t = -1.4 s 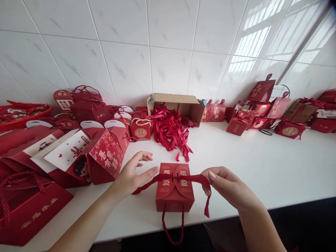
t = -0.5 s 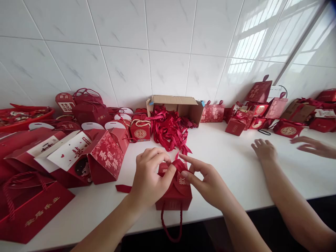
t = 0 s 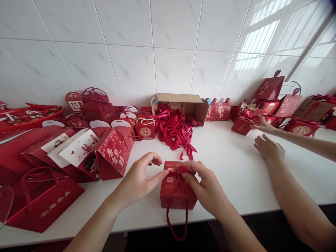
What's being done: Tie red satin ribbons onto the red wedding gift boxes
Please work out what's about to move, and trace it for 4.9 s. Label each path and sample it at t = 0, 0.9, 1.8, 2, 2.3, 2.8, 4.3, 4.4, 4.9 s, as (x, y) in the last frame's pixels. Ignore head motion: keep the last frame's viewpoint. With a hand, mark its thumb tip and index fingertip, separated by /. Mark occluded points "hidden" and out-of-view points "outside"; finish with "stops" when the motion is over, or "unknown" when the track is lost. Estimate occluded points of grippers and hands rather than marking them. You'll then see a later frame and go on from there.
small red gift box with gold characters: (177, 188) (177, 188) (177, 188) (177, 188) (177, 188) (177, 188) (182, 195) stops
dark red satin ribbon: (178, 172) (170, 170) (179, 164) (178, 165) (176, 168) (177, 169) (179, 184) (181, 182) (177, 185)
left hand: (166, 172)/(163, 168) (180, 159)/(174, 177) (174, 167)/(170, 170) (175, 167)/(172, 171) (173, 172)/(172, 172) (170, 172)/(175, 172) (181, 173)/(182, 177) (181, 173)/(182, 177) (178, 176)/(183, 179)
right hand: (184, 172)/(178, 174) (174, 177)/(170, 179) (180, 168)/(182, 176) (179, 168)/(185, 169) (179, 174)/(173, 171) (183, 174)/(177, 174) (194, 189)/(192, 171) (191, 184)/(191, 165) (195, 183)/(175, 183)

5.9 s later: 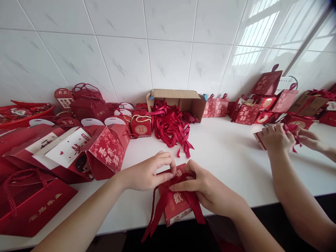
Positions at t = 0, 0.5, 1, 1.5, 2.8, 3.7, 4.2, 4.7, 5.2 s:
dark red satin ribbon: (171, 188) (174, 190) (171, 192) (181, 183) (183, 181) (181, 182) (183, 181) (181, 180) (182, 177)
left hand: (173, 175)/(174, 179) (176, 186)/(172, 183) (178, 176)/(166, 178) (181, 176)/(167, 178) (181, 180)/(163, 183) (181, 186)/(157, 175) (181, 181)/(156, 175) (180, 182)/(155, 176) (180, 180)/(176, 176)
right hand: (186, 189)/(168, 190) (188, 188)/(169, 196) (188, 188)/(170, 195) (189, 178)/(184, 173) (191, 174)/(187, 179) (194, 173)/(194, 181) (190, 177)/(186, 178) (192, 171)/(191, 177) (195, 168)/(194, 176)

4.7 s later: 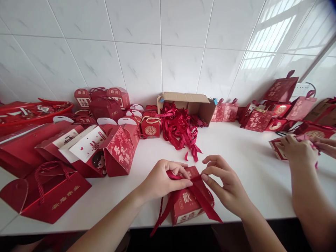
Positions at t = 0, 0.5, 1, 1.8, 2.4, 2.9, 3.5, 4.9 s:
small red gift box with gold characters: (186, 198) (186, 194) (185, 195) (179, 196) (183, 200) (184, 200) (250, 128) (250, 128)
dark red satin ribbon: (193, 182) (193, 179) (191, 179) (185, 183) (177, 182) (177, 182) (256, 119) (256, 119)
left hand: (192, 183)/(168, 176) (192, 182)/(187, 177) (192, 182)/(188, 180) (185, 180)/(168, 174) (187, 164)/(177, 179) (186, 164)/(173, 174) (170, 168)/(173, 168) (160, 197)/(163, 187)
right hand: (204, 174)/(203, 180) (207, 172)/(205, 179) (206, 170)/(204, 177) (231, 166)/(226, 175) (184, 187)/(182, 188) (187, 187)/(184, 191) (206, 178)/(199, 174) (221, 182)/(220, 173)

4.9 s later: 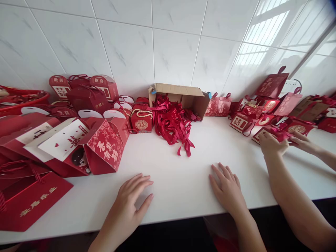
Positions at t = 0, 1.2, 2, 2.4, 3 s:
crimson satin ribbon: hidden (177, 149) (166, 162) (165, 177) (163, 184)
left hand: (150, 195)/(153, 184) (148, 195)/(149, 179) (150, 202)/(163, 187) (156, 224)/(163, 207) (160, 228)/(167, 230)
right hand: (212, 176)/(212, 168) (177, 173)/(170, 161) (165, 243)/(153, 218) outside/(154, 240) (177, 238)/(169, 228)

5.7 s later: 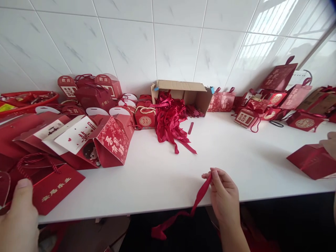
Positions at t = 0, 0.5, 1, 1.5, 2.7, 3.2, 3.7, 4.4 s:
crimson satin ribbon: (193, 209) (205, 195) (206, 198) (206, 197) (181, 193) (180, 199) (178, 208) (168, 196)
plain red gift box with rope handles: hidden hidden (143, 189) (167, 182) (162, 188) (164, 184) (164, 186) (168, 190)
right hand: (213, 171)/(210, 170) (212, 171)/(208, 168) (210, 171)/(206, 168) (202, 165)/(205, 166) (168, 166)/(166, 165) unknown

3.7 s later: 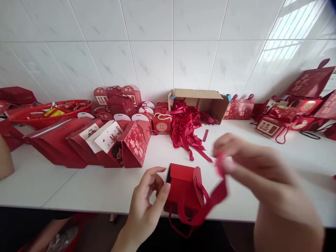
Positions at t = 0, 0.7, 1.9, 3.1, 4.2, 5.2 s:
crimson satin ribbon: (205, 209) (189, 199) (180, 182) (192, 176) (184, 178) (191, 174)
left hand: (166, 183)/(164, 173) (169, 185)/(164, 172) (145, 171)/(142, 173) (147, 168)/(143, 171) (161, 209)/(168, 201) (150, 168)/(158, 166)
right hand: (208, 168)/(208, 174) (175, 175)/(177, 182) (213, 192)/(207, 175) (228, 187)/(226, 176) (208, 197)/(208, 213) (235, 171)/(234, 177)

